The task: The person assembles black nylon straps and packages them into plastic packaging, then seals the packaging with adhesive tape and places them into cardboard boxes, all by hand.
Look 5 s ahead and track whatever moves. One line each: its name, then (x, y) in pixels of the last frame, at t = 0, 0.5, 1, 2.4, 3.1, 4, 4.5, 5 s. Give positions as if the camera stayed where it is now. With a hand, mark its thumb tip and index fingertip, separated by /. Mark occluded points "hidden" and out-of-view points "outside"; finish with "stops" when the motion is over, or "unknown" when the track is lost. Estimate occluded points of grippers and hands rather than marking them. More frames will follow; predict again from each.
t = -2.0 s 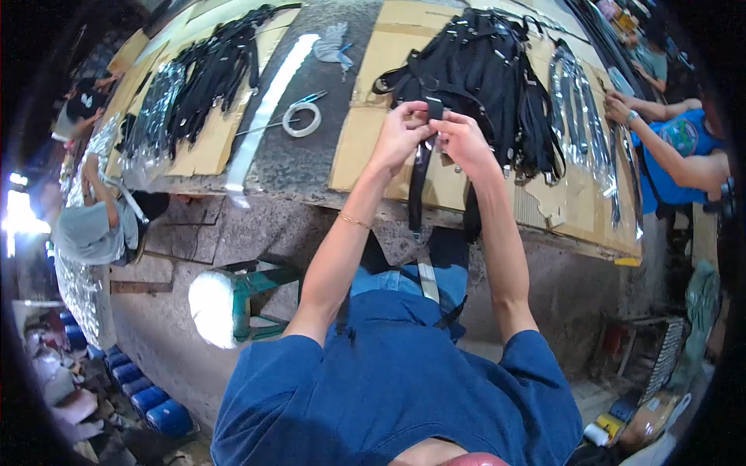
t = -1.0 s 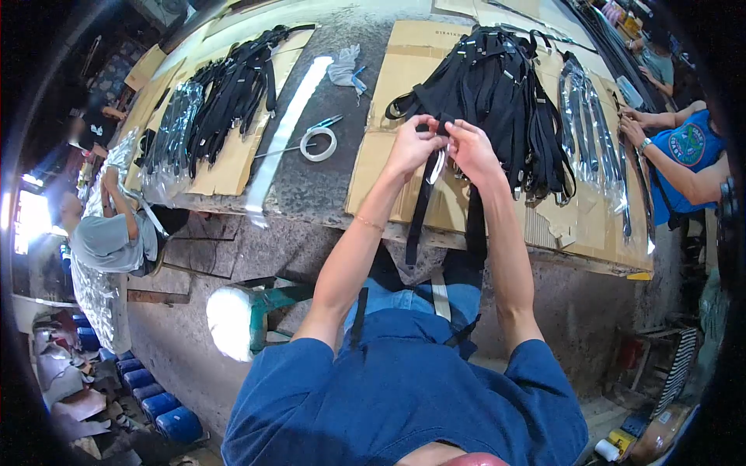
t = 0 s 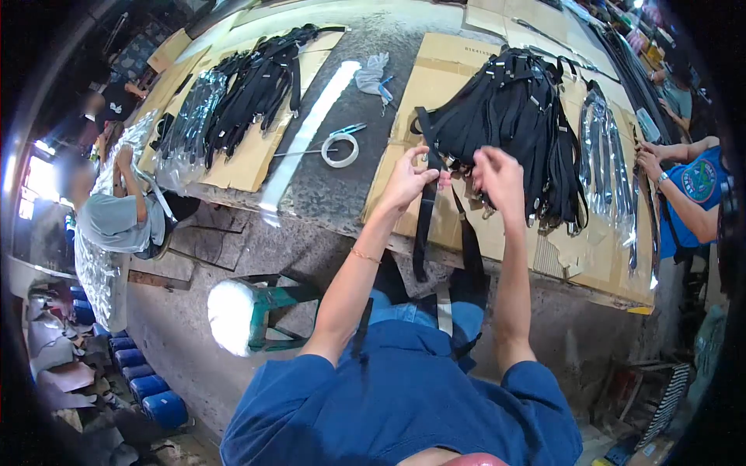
black nylon strap with metal clips: (434, 161) (443, 147) (441, 151) (472, 96) (500, 99) (467, 140) (462, 146) (456, 148)
left hand: (439, 174)/(431, 151) (426, 173)/(422, 148) (427, 162)/(416, 147) (449, 67)/(456, 58) (491, 61)/(490, 46) (275, 233)/(275, 233) (272, 222)/(272, 223) (276, 224)/(275, 223)
right hand: (466, 156)/(462, 161) (439, 158)/(440, 154) (437, 173)/(439, 166) (494, 242)/(486, 245) (480, 235)/(482, 238) (462, 217)/(468, 221) stops

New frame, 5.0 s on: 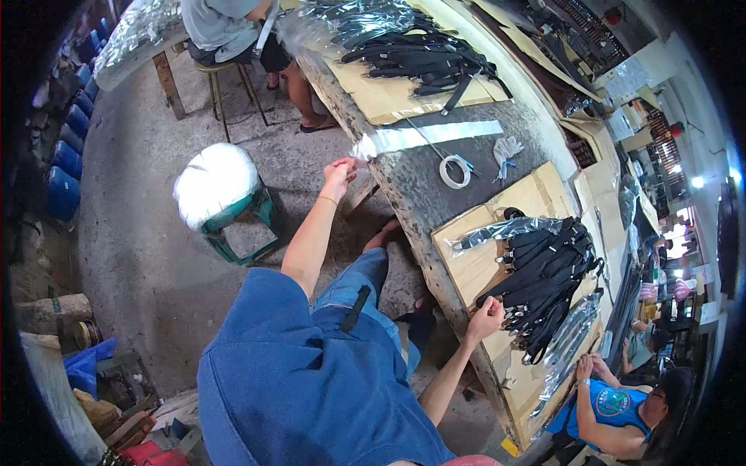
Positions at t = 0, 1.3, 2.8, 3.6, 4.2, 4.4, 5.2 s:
long clear plastic sleeve: (414, 137) (363, 152) (224, 178) (406, 130) (378, 147) (385, 197) (373, 142)
left hand: (351, 161)/(350, 159) (271, 159)/(274, 160) (164, 116)/(159, 107) (397, 155)/(390, 142) (384, 157)/(380, 142) (395, 209)/(384, 189) (396, 153)/(395, 143)
right hand: (491, 296)/(489, 299) (494, 296)/(493, 298) (336, 165)/(333, 171) (437, 127)/(435, 126) (472, 126)/(475, 128) (483, 125)/(486, 121) (445, 163)/(455, 143)

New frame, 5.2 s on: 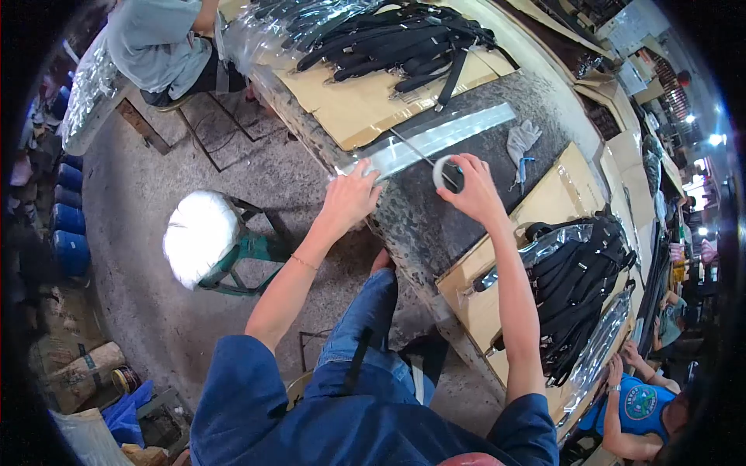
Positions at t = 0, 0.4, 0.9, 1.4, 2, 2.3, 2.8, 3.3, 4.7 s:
long clear plastic sleeve: (346, 181) (354, 174) (355, 182) (436, 329) (449, 380) (453, 385) (448, 383) (449, 381) (448, 372)
roll of adhesive tape: (451, 175) (438, 188) (443, 177) stops
left hand: (379, 189)/(375, 175) (375, 184)/(377, 175) (381, 193)/(373, 172) (439, 341)/(425, 310) (459, 367)/(461, 362) (473, 372)/(474, 368) (472, 369)/(471, 365) (479, 367)/(475, 366) (484, 353)/(481, 348)
right hand: (445, 192)/(455, 160) (432, 204)/(443, 168) (440, 194)/(458, 163) (448, 342)/(445, 313) (463, 377)/(475, 362) (464, 379)/(463, 372) (462, 378)/(460, 375) (460, 376)/(457, 374) (509, 339)/(510, 339)

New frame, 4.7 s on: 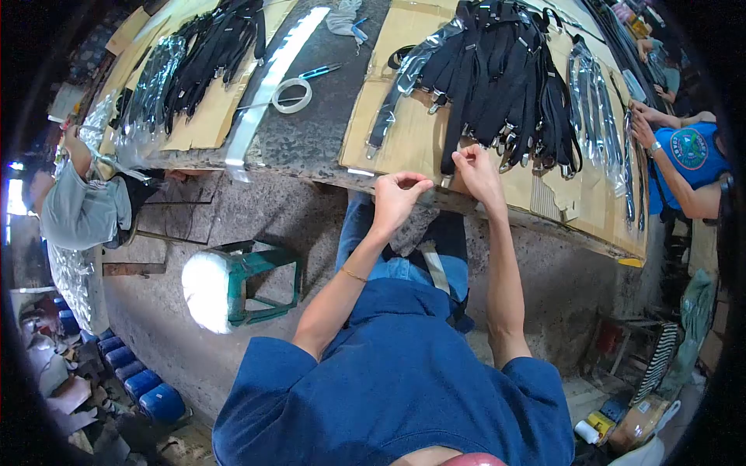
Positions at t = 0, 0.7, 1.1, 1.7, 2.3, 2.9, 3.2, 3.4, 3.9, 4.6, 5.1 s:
black nylon strap with metal clips: (465, 82) (459, 79) (460, 76) (461, 74) (452, 84) (457, 77) (456, 77) (455, 68) (454, 53) (453, 39) (456, 30)
long clear plastic sleeve: (413, 227) (409, 227) (409, 228) (415, 220) (431, 200) (430, 185) (437, 172) (440, 164) (446, 139) (454, 111) (455, 105)
left hand: (429, 183)/(425, 182) (426, 182)/(422, 181) (426, 181)/(423, 180) (432, 162)/(434, 162) (439, 143)/(432, 136) (444, 138)/(433, 124) (448, 113)/(434, 102) (451, 113)/(437, 101) (453, 65)/(437, 59) (455, 29)/(441, 27) (454, 12)/(441, 12)
right hand: (454, 155)/(463, 156) (448, 159)/(450, 161) (442, 155)/(445, 153) (443, 157)/(449, 133) (452, 130)/(453, 137) (449, 110)/(451, 114) (450, 95)/(451, 102) (449, 63)/(465, 65) (440, 29)/(441, 34) (445, 12)/(442, 17) (449, 4)/(449, 4)

